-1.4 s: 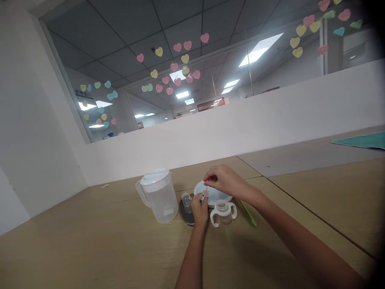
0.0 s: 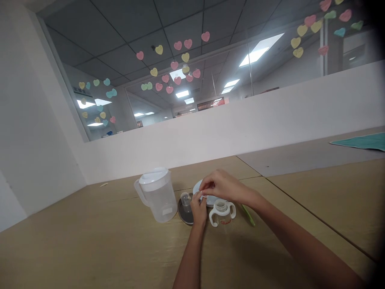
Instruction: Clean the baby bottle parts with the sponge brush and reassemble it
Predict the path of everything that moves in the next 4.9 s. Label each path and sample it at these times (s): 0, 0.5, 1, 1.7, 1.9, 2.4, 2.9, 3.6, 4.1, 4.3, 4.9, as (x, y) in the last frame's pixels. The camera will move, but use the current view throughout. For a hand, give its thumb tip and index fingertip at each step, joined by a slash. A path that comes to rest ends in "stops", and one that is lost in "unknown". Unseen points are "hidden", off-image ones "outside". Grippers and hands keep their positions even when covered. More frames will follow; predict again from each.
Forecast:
thin wire straw brush: hidden hidden hidden hidden hidden hidden hidden (208, 173) (224, 168) (219, 185) (214, 185)
right hand: (203, 191)/(201, 194) (209, 187)/(204, 192) (208, 189)/(204, 193) (209, 188)/(204, 191) (208, 188)/(204, 191) (206, 187)/(205, 187) (206, 183)/(205, 186) (214, 166)/(213, 172) (233, 160)/(233, 162) (233, 172)/(234, 173) (223, 181)/(222, 174)

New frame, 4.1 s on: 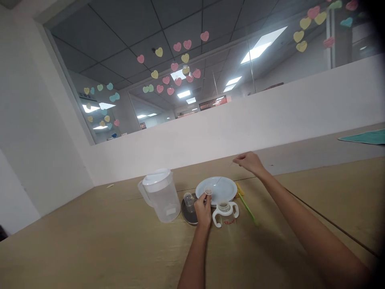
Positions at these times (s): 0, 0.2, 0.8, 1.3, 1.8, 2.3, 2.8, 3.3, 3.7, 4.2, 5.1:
thin wire straw brush: (226, 168) (222, 185) (218, 184) (216, 187) (212, 190) (207, 195) stops
clear bottle straw with round connector: (208, 193) (208, 193) (209, 194) (207, 192) (205, 190) (218, 190) (220, 188) (214, 185) (218, 189) (220, 195) (223, 205)
white collar ring with nipple: hidden hidden hidden hidden hidden (202, 210) (203, 207) (203, 203) (201, 196) (202, 191) (218, 174)
left hand: (209, 194)/(212, 193) (210, 193)/(213, 193) (210, 193)/(212, 192) (209, 194)/(211, 193) (203, 196)/(206, 193) (192, 205)/(194, 199) (198, 205)/(197, 203) (198, 202)/(201, 200) (200, 196)/(200, 192) (204, 197)/(206, 194) (202, 197)/(200, 187)
right hand: (235, 159)/(235, 162) (235, 171)/(236, 172) (225, 180)/(225, 174) (210, 191)/(207, 192) (204, 192)/(202, 192) (219, 190)/(217, 192) (217, 183)/(214, 185) (208, 183)/(207, 183) (214, 198)/(204, 189) (212, 201)/(200, 187) (217, 179)/(216, 173)

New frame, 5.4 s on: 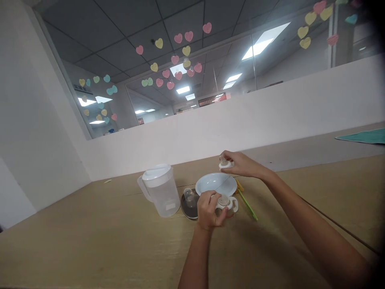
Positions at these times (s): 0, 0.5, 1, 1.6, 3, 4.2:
white collar ring with nipple: (226, 164) (225, 190) (222, 196) (224, 197) (225, 197) (225, 200)
left hand: (225, 207)/(221, 195) (224, 203)/(221, 197) (226, 206)/(217, 193) (231, 209)/(216, 193) (232, 208)/(217, 188) (232, 207)/(217, 188)
right hand: (223, 169)/(223, 164) (228, 198)/(221, 186) (224, 205)/(218, 192) (229, 193)/(217, 194) (227, 191)/(216, 190) (216, 195)/(219, 190)

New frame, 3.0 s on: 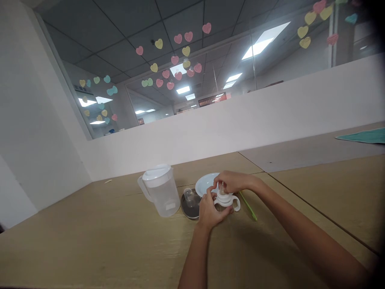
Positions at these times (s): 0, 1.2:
right hand: (227, 191)/(216, 190) (216, 195)/(219, 190)

